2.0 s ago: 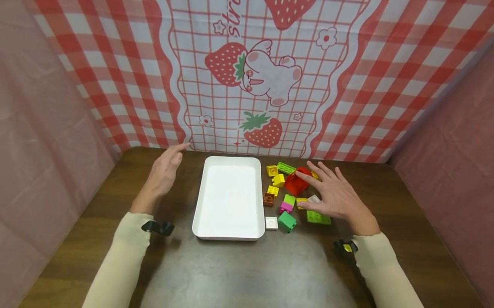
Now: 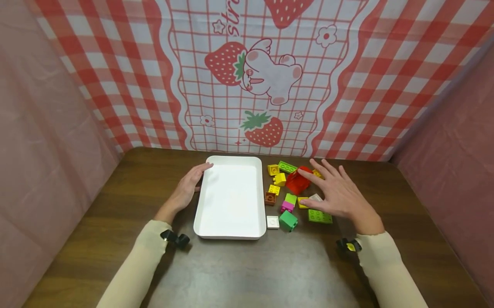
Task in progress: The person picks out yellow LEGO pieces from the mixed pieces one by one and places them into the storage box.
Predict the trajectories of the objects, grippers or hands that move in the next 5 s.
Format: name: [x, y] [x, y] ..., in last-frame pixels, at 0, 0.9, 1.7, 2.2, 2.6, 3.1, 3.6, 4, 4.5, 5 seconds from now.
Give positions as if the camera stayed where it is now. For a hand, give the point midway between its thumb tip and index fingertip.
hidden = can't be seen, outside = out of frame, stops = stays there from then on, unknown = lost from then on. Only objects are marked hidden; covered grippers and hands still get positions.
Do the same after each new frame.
left hand: [213, 168] [214, 177] [216, 186] stops

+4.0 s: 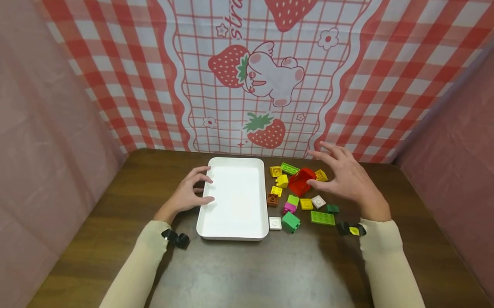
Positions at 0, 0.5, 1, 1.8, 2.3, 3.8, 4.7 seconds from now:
right hand: [313, 168] [319, 164] [322, 167] [319, 178] [319, 181] [320, 191] [320, 190]

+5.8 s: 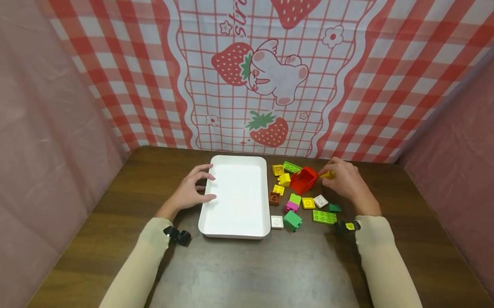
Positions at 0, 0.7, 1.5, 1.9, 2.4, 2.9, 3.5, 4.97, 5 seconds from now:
yellow LEGO brick: [328, 175] [328, 174] [329, 167] [331, 162] [328, 164] [323, 163] [314, 161] [290, 154] [289, 153]
right hand: [325, 178] [325, 177] [326, 171] [327, 167] [324, 168] [320, 168] [311, 165] [285, 158] [284, 158]

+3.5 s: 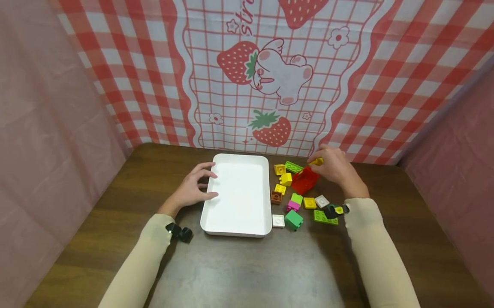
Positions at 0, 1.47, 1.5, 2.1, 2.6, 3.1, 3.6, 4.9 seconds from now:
yellow LEGO brick: [316, 161] [292, 153] [292, 153] [282, 153] [274, 149] [265, 148] [259, 155] [250, 172]
right hand: [313, 165] [287, 158] [287, 158] [279, 158] [270, 155] [263, 154] [256, 161] [249, 177]

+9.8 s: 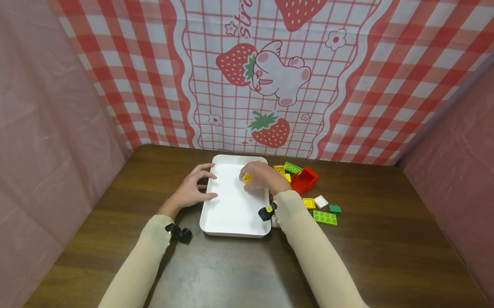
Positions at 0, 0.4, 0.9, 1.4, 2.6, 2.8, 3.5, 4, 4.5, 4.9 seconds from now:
right hand: [247, 184] [247, 182] [248, 179] [248, 176] [256, 168] [259, 168] [267, 166] [272, 164] [276, 163] [276, 166]

